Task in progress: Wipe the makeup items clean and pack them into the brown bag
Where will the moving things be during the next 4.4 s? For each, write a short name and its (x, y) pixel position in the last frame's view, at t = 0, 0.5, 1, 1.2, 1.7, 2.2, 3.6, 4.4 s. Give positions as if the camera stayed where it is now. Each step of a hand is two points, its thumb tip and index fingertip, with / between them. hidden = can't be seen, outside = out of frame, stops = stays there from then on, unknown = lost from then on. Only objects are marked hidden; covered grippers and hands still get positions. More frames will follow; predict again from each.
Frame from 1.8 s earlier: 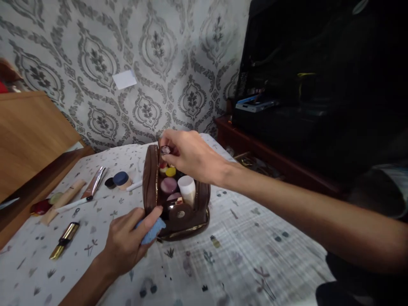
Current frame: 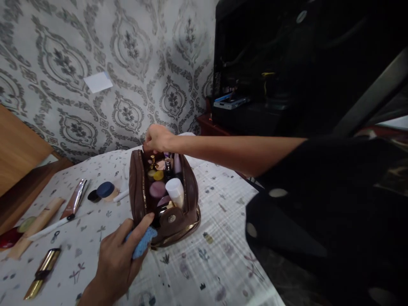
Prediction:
blue cleaning cloth: (144, 241) (134, 255) (76, 255) (23, 270) (63, 256) (101, 245) (95, 254) (94, 245)
black and gold lipstick: (43, 272) (43, 272) (42, 270) (41, 269) (70, 267) (103, 264) (113, 255) (112, 245)
left hand: (142, 235)/(151, 213) (130, 256)/(137, 231) (73, 251)/(77, 240) (14, 254)/(23, 244) (68, 254)/(73, 246) (104, 223)/(99, 236) (105, 242)/(116, 230) (104, 230)/(110, 225)

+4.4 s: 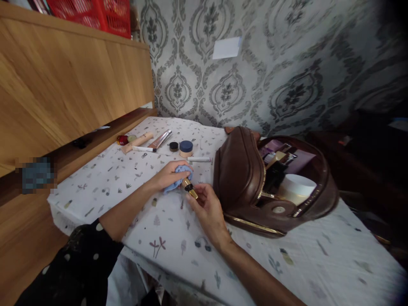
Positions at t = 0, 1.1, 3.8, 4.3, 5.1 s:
blue cleaning cloth: (179, 178) (177, 176) (215, 185) (228, 174) (226, 176)
black and gold lipstick: (190, 188) (190, 187) hidden hidden (291, 123)
left hand: (193, 173)/(192, 173) (190, 172)/(190, 172) (210, 191)/(236, 180) (225, 184)/(258, 173) (227, 182)/(254, 175)

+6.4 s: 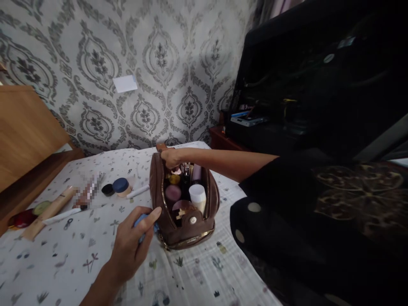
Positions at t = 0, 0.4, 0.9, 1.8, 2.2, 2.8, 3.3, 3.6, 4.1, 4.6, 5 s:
blue cleaning cloth: (142, 222) (141, 221) (131, 210) (128, 210) (128, 209) (129, 208) (113, 213) (103, 216) (84, 222) (92, 260) (120, 246)
white tube with black cap: (64, 215) (64, 215) (64, 215) (64, 215) (64, 215) (64, 215) (72, 212) (76, 211) (95, 216) (111, 252) (123, 248)
left hand: (149, 224)/(161, 210) (150, 223)/(161, 209) (132, 207)/(138, 202) (129, 208)/(134, 205) (130, 208)/(134, 206) (129, 207)/(133, 203) (65, 219)/(69, 205) (66, 220)/(69, 214) (89, 225)/(92, 218) (101, 259)/(110, 250) (115, 240)/(122, 243)

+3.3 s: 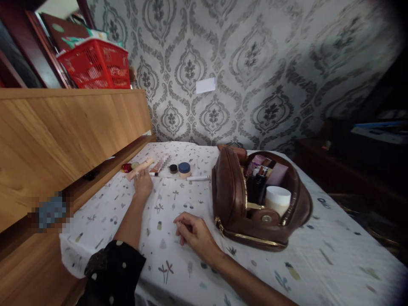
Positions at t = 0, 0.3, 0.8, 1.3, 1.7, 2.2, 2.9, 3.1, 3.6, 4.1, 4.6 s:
blue cleaning cloth: (177, 187) (170, 185) (158, 183) (166, 207) (186, 209) (169, 199) (158, 227) (161, 218) (165, 215) (169, 212) (167, 218)
white tube with black cap: (150, 174) (152, 175) (163, 183) (176, 210) (185, 213) (174, 212) (174, 215) (176, 211) (186, 213) (179, 212) (184, 207)
left hand: (148, 176)/(151, 169) (149, 177)/(150, 175) (161, 186)/(162, 183) (171, 209)/(176, 208) (184, 202)/(186, 208) (167, 195)/(171, 197) (175, 201)/(169, 212) (171, 195)/(166, 206) (185, 206)/(184, 211) (174, 191)/(166, 206) (174, 189)/(170, 204)
right hand: (176, 224)/(175, 227) (177, 223)/(175, 226) (182, 213)/(183, 208) (183, 209)/(186, 212) (182, 212)/(185, 213) (183, 213)/(184, 213) (182, 222)/(181, 219) (185, 221)/(183, 219) (185, 210)/(192, 216) (185, 212)/(186, 214) (196, 203)/(199, 204)

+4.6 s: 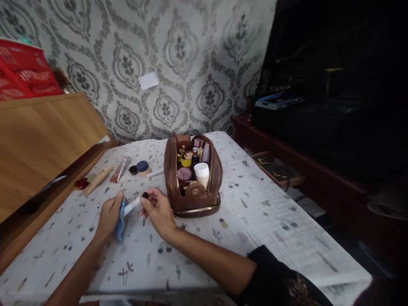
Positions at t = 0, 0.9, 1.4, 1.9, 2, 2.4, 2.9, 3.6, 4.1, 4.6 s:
blue cleaning cloth: (120, 221) (131, 221) (150, 194) (158, 194) (159, 194) (161, 196) (160, 197) (164, 205) (162, 198) hidden
white tube with black cap: (133, 205) (146, 209) (200, 146) (193, 149) (192, 149) (192, 162) (197, 167) stops
left hand: (124, 191)/(125, 206) (139, 191)/(138, 211) (153, 197)/(168, 182) (159, 194)/(177, 185) (159, 194)/(177, 185) (164, 193)/(178, 188) (163, 192)/(175, 189) (172, 215)/(179, 197) (164, 203)/(177, 189) (157, 195)/(160, 182)
right hand: (140, 198)/(146, 198) (155, 206)/(154, 204) (211, 142)/(216, 132) (197, 141)/(201, 134) (197, 142)/(200, 136) (195, 155)/(197, 156) (205, 160)/(205, 159) (202, 161)/(202, 159) (195, 158)/(202, 163) (177, 169)/(183, 178)

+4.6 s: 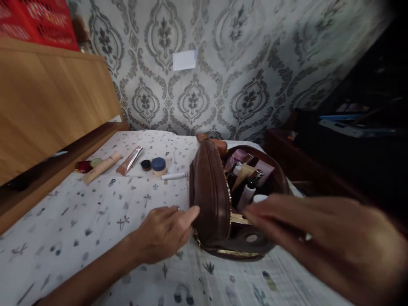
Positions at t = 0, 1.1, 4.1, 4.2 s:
left hand: (186, 222)/(197, 208) (151, 168)/(147, 164) unknown
right hand: (257, 215)/(254, 226) (139, 245)/(145, 253) (139, 249)/(136, 246) (139, 249)/(136, 246)

